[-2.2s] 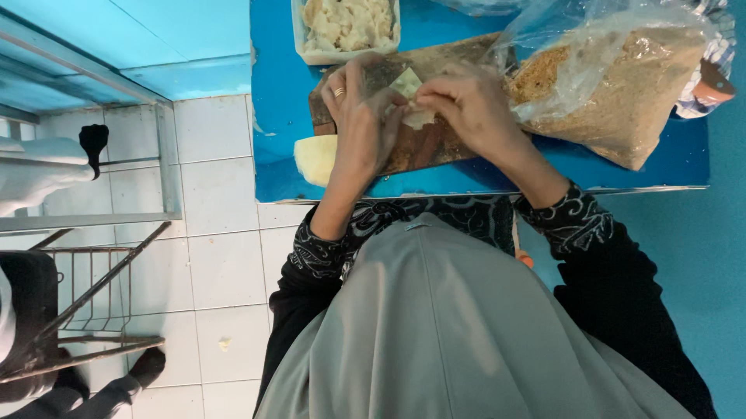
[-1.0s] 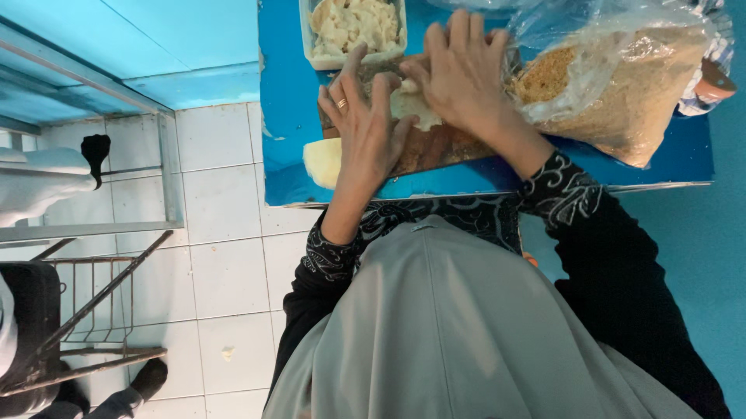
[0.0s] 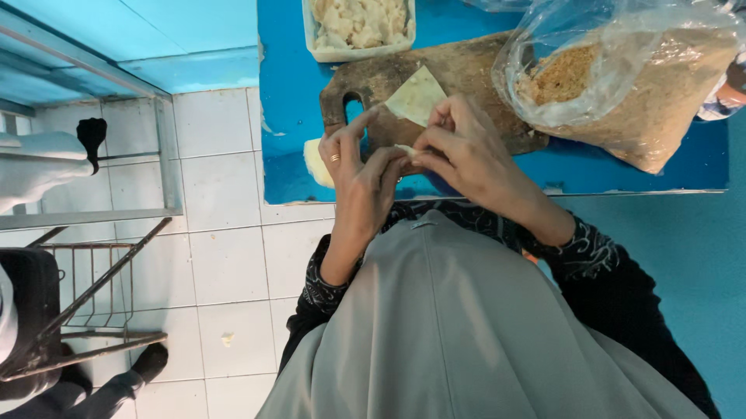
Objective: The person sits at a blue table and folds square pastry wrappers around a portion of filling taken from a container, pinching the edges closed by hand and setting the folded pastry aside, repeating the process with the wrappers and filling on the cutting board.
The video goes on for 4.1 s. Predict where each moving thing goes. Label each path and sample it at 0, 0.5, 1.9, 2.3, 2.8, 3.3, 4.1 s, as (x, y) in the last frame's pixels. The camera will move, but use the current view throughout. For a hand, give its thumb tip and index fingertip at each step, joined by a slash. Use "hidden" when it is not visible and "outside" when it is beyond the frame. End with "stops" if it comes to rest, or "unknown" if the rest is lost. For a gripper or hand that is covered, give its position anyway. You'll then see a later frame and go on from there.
small folded pastry wrapper: (406, 151) (417, 150) (419, 142) (419, 146) (416, 140) (415, 140) (423, 136)
left hand: (406, 162)/(400, 154) (402, 154)/(400, 148) (406, 165)/(404, 153) (409, 154)/(399, 150) (412, 152)/(403, 144) (407, 140)/(401, 138) (412, 145)/(406, 134)
right hand: (416, 163)/(422, 145) (419, 143)/(428, 134) (432, 157)/(436, 147) (427, 149)/(436, 140) (425, 144)/(433, 138) (438, 144)/(433, 129) (435, 149)/(448, 92)

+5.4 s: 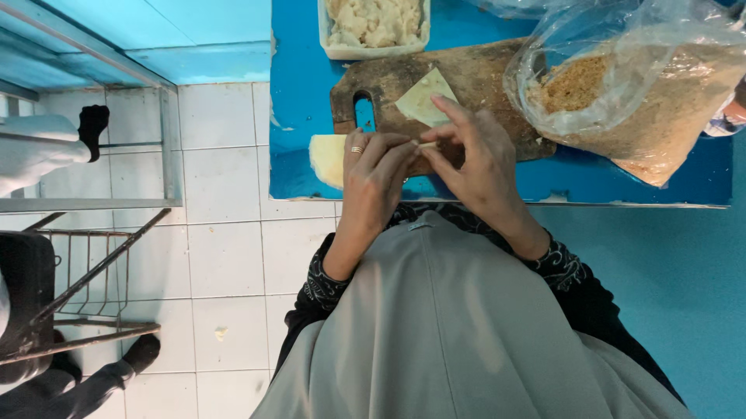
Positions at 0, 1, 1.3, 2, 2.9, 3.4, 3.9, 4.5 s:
small folded pastry wrapper: (424, 145) (425, 144) (417, 147) (419, 145) (421, 136) (416, 134) (409, 135) hidden
cleaver with wooden handle: (737, 107) (737, 107) (737, 107) (737, 107) outside outside (713, 131) (448, 157)
left hand: (411, 160)/(414, 142) (416, 150)/(391, 111) (416, 153)/(391, 114) (407, 152)/(404, 122) (406, 147)/(400, 126) (407, 144)/(399, 138) (399, 145)/(393, 133) (406, 142)/(402, 135)
right hand: (424, 149)/(435, 98) (452, 90)/(436, 90) (438, 153)/(422, 130) (465, 156)/(433, 151) (710, 91)/(717, 64) (712, 146)/(723, 127) (655, 206)/(664, 188) (494, 208)/(494, 173)

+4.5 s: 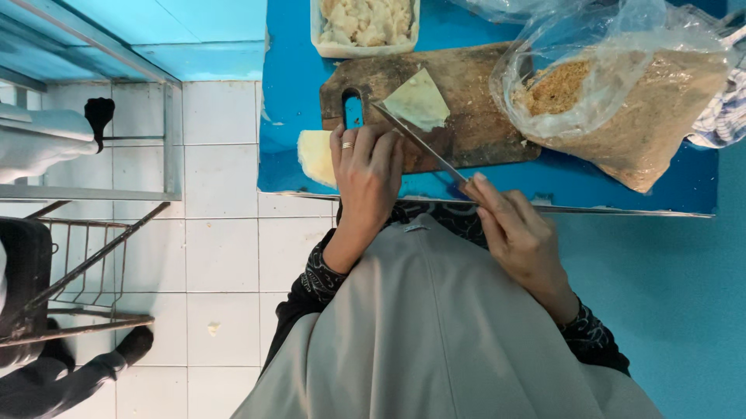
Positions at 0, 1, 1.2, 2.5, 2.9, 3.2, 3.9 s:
small folded pastry wrapper: hidden (398, 129) (384, 124) (424, 161) (399, 150) (405, 142) (408, 142)
cleaver with wooden handle: (437, 157) (701, 146) outside (676, 172) stops
left hand: (398, 141)/(394, 134) (383, 122)/(386, 114) (369, 113)/(378, 111) (410, 169)/(408, 143) (393, 157)/(390, 144) (392, 166)/(393, 149) (398, 166)/(398, 147)
right hand: (482, 208)/(482, 174) (662, 225)/(724, 197) (699, 202)/outside (443, 182)/(450, 121) (410, 149)/(403, 106) (420, 113)/(403, 78) (440, 42)/(424, 43)

